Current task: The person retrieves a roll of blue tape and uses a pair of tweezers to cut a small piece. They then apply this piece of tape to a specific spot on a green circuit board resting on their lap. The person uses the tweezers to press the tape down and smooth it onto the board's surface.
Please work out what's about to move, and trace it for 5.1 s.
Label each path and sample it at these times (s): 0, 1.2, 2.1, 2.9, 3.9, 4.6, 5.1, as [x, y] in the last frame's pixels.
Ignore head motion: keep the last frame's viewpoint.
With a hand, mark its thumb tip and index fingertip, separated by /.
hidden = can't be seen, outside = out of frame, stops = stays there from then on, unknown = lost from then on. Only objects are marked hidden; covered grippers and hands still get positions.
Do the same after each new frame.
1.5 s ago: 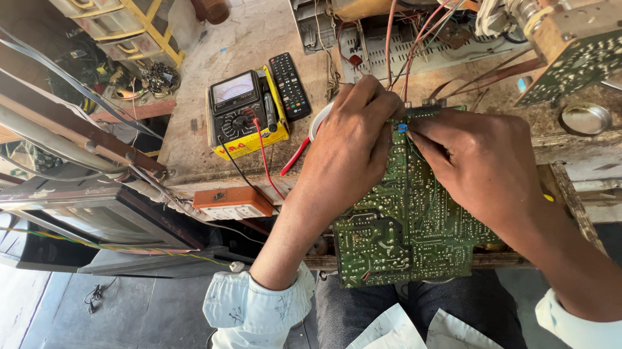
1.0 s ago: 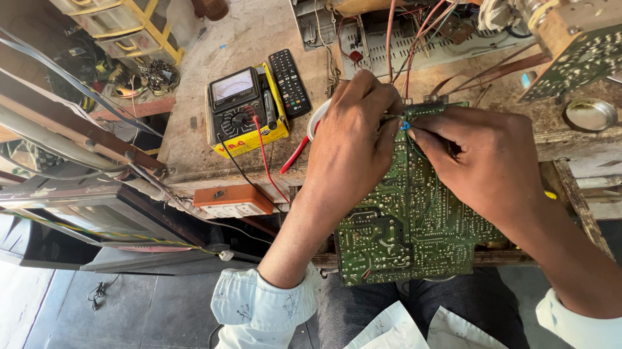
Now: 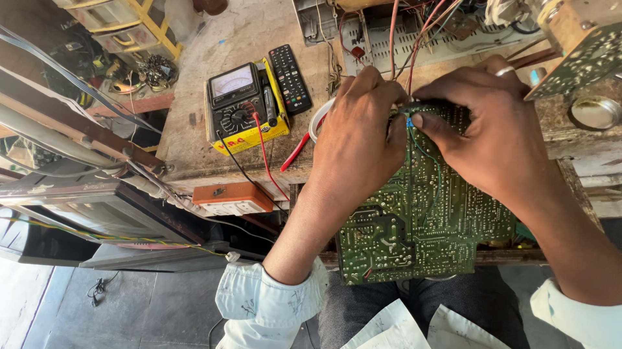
left hand: [398, 119]/[398, 101] [386, 125]/[393, 103] [392, 115]/[392, 107] [387, 120]/[390, 95] [385, 116]/[388, 106] stops
right hand: [413, 122]/[423, 99] [422, 128]/[421, 114] [426, 139]/[411, 129] [443, 140]/[407, 129] [443, 156]/[403, 133] [398, 127]/[413, 103] [399, 130]/[416, 95]

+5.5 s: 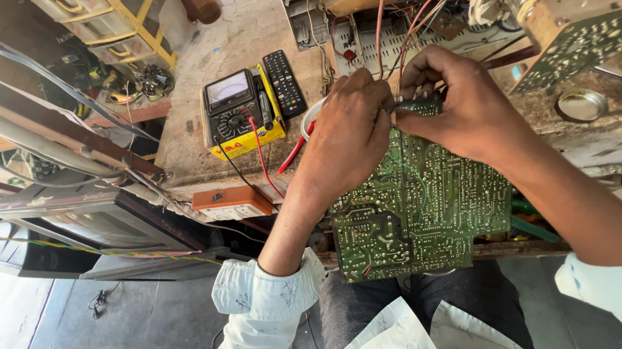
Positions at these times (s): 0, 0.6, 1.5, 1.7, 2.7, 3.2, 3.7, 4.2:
left hand: [381, 112]/[383, 107] [382, 112]/[382, 106] [394, 116]/[381, 107] [391, 113]/[382, 105] [399, 112]/[383, 102] [388, 107]/[382, 103] [383, 113]/[381, 104] [390, 113]/[377, 104]
right hand: [397, 125]/[407, 90] [396, 130]/[413, 90] [395, 124]/[412, 89] [414, 130]/[422, 95] [554, 99]/[552, 92] [508, 100]/[503, 90] [497, 113]/[492, 99] [525, 152]/[514, 131]

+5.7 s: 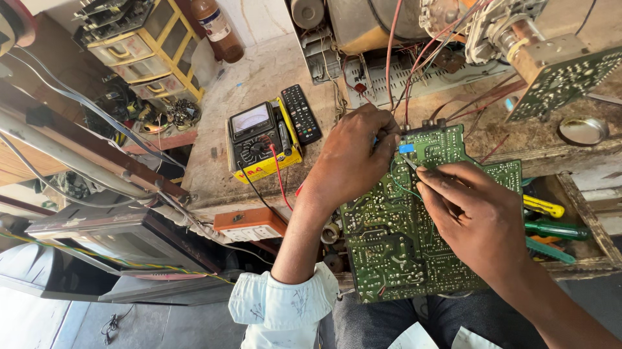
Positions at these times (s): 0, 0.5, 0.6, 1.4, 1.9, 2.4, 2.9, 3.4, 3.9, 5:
thin metal tweezers: [412, 165] [412, 164] [411, 163] [411, 164] [424, 160] [425, 146] stops
left hand: [392, 136]/[391, 133] [392, 138]/[390, 134] [392, 138]/[389, 134] [396, 141]/[389, 137] [398, 143]/[387, 136] [401, 144]/[387, 135] stops
right hand: [422, 188]/[421, 170] [423, 188]/[421, 171] [423, 188]/[420, 171] [426, 186]/[423, 168] [435, 182]/[429, 156] [445, 162]/[436, 146] [446, 162]/[435, 149] stops

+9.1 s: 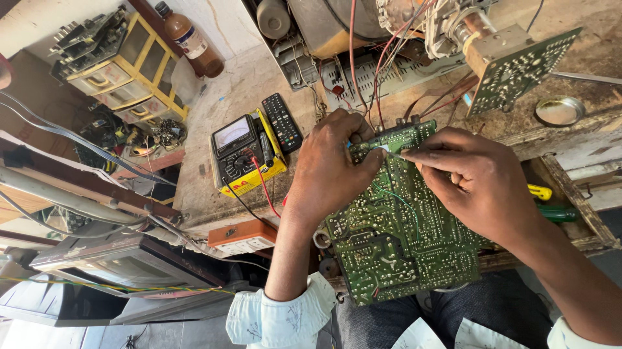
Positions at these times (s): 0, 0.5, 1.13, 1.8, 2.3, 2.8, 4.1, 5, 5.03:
thin metal tweezers: [396, 154] [400, 162] [413, 168] [463, 230] [460, 235] [450, 238] [446, 244] [428, 204] [428, 203]
left hand: [379, 154]/[363, 139] [379, 158]/[364, 137] [390, 163]/[367, 138] [367, 160]/[366, 137] [373, 155]/[362, 139] [376, 150]/[361, 141] [377, 150]/[363, 140] [395, 168]/[364, 141] [396, 169]/[365, 141]
right hand: [420, 167]/[408, 154] [418, 172]/[404, 159] [440, 181]/[428, 169] [492, 243]/[475, 227] [485, 246]/[470, 234] [477, 250]/[462, 237] [470, 254]/[455, 243] [450, 222]/[436, 197] [448, 220]/[434, 196]

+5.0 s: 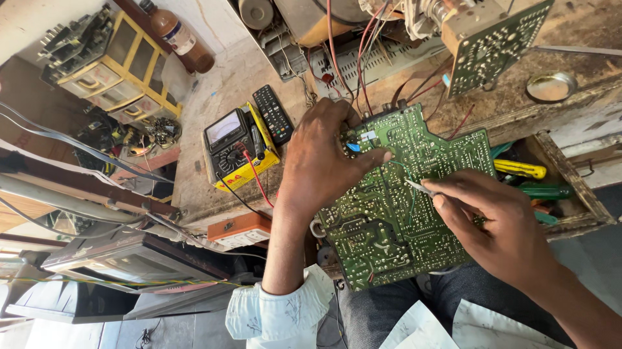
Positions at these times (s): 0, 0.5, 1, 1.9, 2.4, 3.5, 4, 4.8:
roll of blue and white tape: hidden hidden hidden [293, 140] [247, 222] [279, 261] [284, 264] [294, 292]
thin metal tweezers: [420, 187] [408, 175] [410, 178] [384, 159] hidden hidden hidden hidden
left hand: [385, 154]/[352, 127] [381, 153]/[350, 127] [382, 156]/[351, 125] [320, 121]/[307, 112] [264, 199]/[254, 193] [295, 244]/[287, 235] [302, 249]/[293, 238] [303, 314]/[295, 291]
right hand: [440, 204]/[425, 179] [416, 191]/[405, 166] [415, 189]/[404, 169] [374, 166]/[374, 151] [349, 214]/[356, 218] [382, 145]/[368, 136] [404, 167]/[374, 141] [447, 178]/[428, 148]

